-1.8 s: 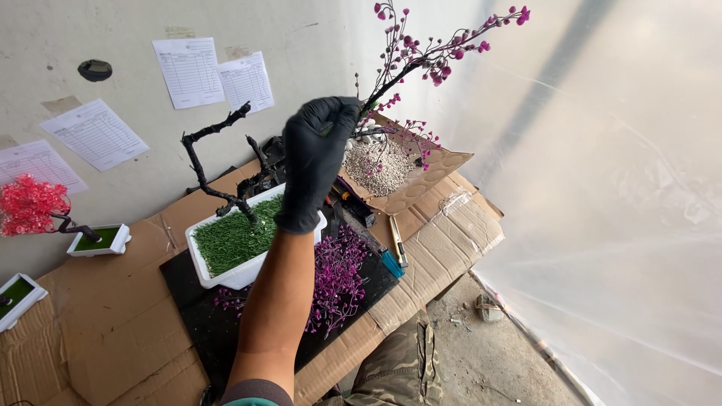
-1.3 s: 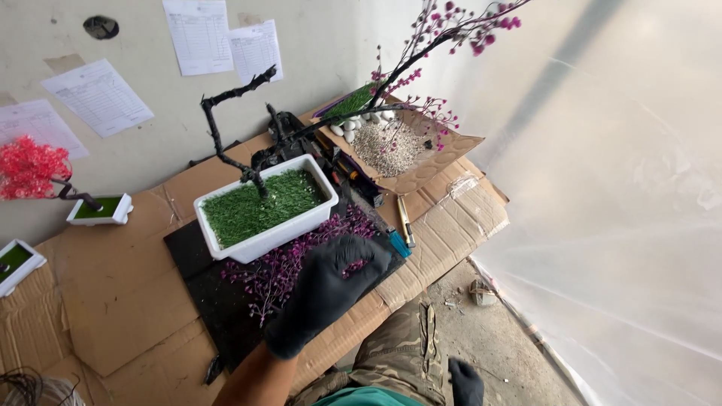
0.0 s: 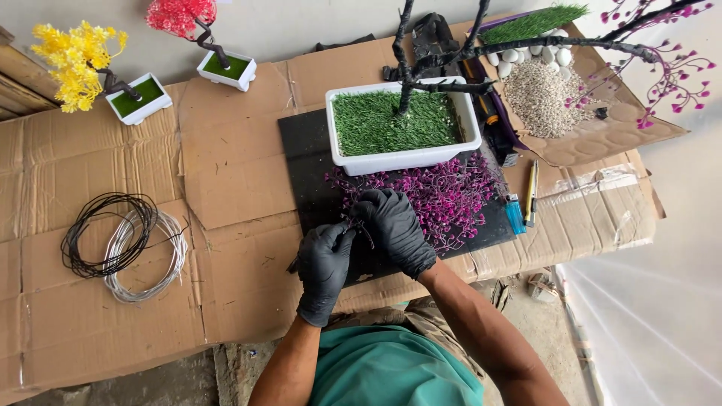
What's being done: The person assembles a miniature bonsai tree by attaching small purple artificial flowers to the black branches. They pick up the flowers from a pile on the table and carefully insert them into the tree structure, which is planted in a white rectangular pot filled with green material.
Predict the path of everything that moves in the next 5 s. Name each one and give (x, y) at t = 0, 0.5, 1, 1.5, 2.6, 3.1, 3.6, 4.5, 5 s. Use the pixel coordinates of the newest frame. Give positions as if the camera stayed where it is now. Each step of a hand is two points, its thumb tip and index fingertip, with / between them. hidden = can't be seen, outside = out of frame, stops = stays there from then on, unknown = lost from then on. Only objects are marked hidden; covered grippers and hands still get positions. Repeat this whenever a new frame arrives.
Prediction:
purple artificial flower sprig: (363, 229) (385, 191) (443, 172) (528, 223) (524, 259) (614, 192) (623, 199) (524, 234) (555, 158)
left hand: (353, 235)/(345, 226) (371, 209)/(364, 200) (397, 211)/(395, 204) (463, 211)/(460, 205) (496, 212)/(502, 212) (540, 190)/(544, 182) (536, 185)/(539, 178) (493, 252)/(499, 248) (536, 207)/(545, 194)
right hand: (351, 210)/(353, 208) (396, 191)/(387, 192) (422, 214)/(426, 205) (468, 213)/(473, 211) (516, 224)/(521, 218) (561, 179)/(555, 184) (552, 178)/(552, 181) (492, 245)/(492, 234) (538, 190)/(531, 186)

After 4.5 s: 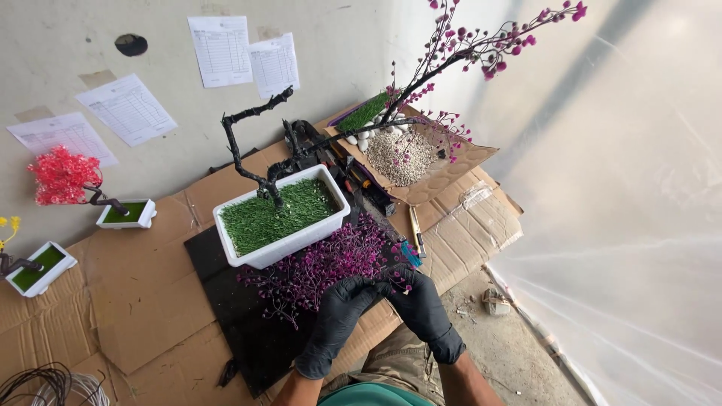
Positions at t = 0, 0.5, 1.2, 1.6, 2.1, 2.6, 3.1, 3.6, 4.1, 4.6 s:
purple artificial flower sprig: (397, 266) (385, 204) (346, 60) (367, 62) (367, 62) (366, 65) (372, 62) (380, 65) (387, 67) (391, 67)
left hand: (379, 290)/(384, 284) (386, 244)/(390, 232) (377, 104)/(374, 105) (384, 108)/(380, 113) (378, 108)/(375, 111) (379, 112)/(378, 113) (385, 102)/(379, 114) (391, 116)/(377, 121) (387, 117)/(377, 115) (386, 112)/(373, 111)
right hand: (376, 285)/(374, 275) (382, 230)/(378, 229) (394, 163)/(395, 155) (384, 143)/(385, 138) (374, 135)/(369, 129) (373, 128)/(381, 125) (370, 127)/(378, 124) (372, 128)/(380, 127) stops

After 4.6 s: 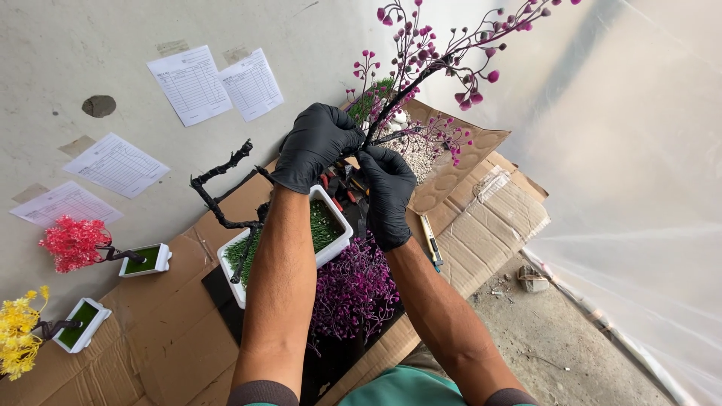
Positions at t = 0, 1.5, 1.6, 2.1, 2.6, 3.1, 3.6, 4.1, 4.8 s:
purple artificial flower sprig: (365, 78) (373, 78) (372, 78) (374, 79) (372, 80) (367, 81) (362, 81) (354, 87) (361, 85)
left hand: (369, 130)/(356, 129) (367, 136)/(363, 129) (368, 134)/(363, 128) (367, 138)/(358, 133) (366, 140)/(357, 135) (360, 142)/(354, 136) (357, 142)/(354, 137) (357, 142)/(351, 141) (350, 146)/(346, 142)

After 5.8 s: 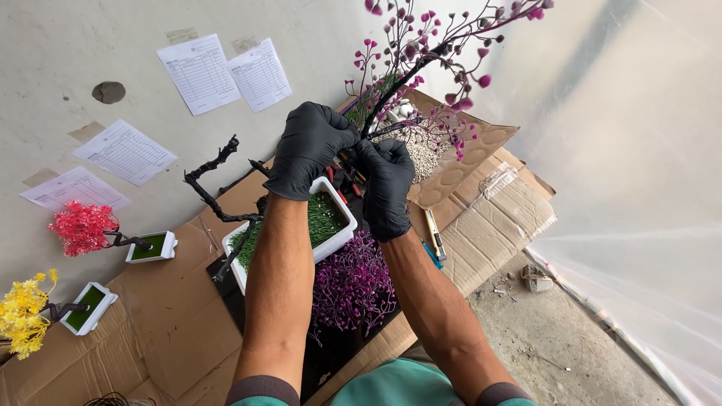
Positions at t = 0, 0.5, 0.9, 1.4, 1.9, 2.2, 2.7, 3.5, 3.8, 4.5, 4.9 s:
purple artificial flower sprig: (365, 70) (368, 69) (352, 76) (329, 84) (359, 82) (341, 83) (354, 89) (360, 93) stops
left hand: (358, 133)/(351, 128) (366, 127)/(359, 123) (356, 126)/(352, 126) (350, 124)/(352, 127) (361, 115)/(358, 116) (356, 116)/(351, 118) (353, 111)/(347, 122) (331, 116)/(329, 111) (399, 278)/(398, 281) (290, 372)/(285, 365) (278, 362)/(272, 356)
right hand: (364, 139)/(377, 146) (361, 139)/(377, 147) (359, 139)/(377, 146) (356, 135)/(373, 141) (356, 137)/(369, 140) (355, 136)/(369, 139) (354, 136)/(368, 139) (374, 173)/(378, 170) (398, 243)/(392, 233) (387, 345)/(388, 335) (383, 290)/(382, 281)

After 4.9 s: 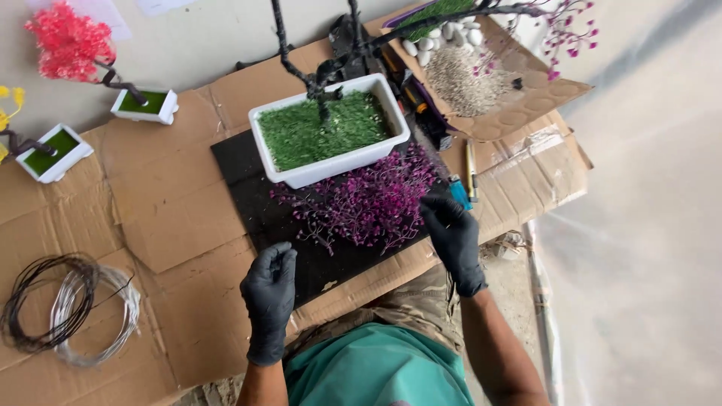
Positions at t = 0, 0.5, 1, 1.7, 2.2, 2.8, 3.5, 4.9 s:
purple artificial flower sprig: hidden (313, 224) (295, 218) (350, 237) (371, 220) (390, 196) (438, 171) hidden
left hand: (291, 253)/(287, 246) (307, 241)/(303, 225) (298, 236)/(298, 232) (341, 235)/(338, 225) (357, 211)/(354, 201) (375, 211)/(373, 201) (398, 158)/(397, 157) (456, 30)/(455, 2)
right hand: (418, 208)/(420, 199) (333, 252)/(337, 246) (318, 246)/(321, 239) (351, 240)/(351, 233) (375, 209)/(376, 207) (399, 171)/(406, 170) (400, 174)/(409, 163) (466, 27)/(473, 28)

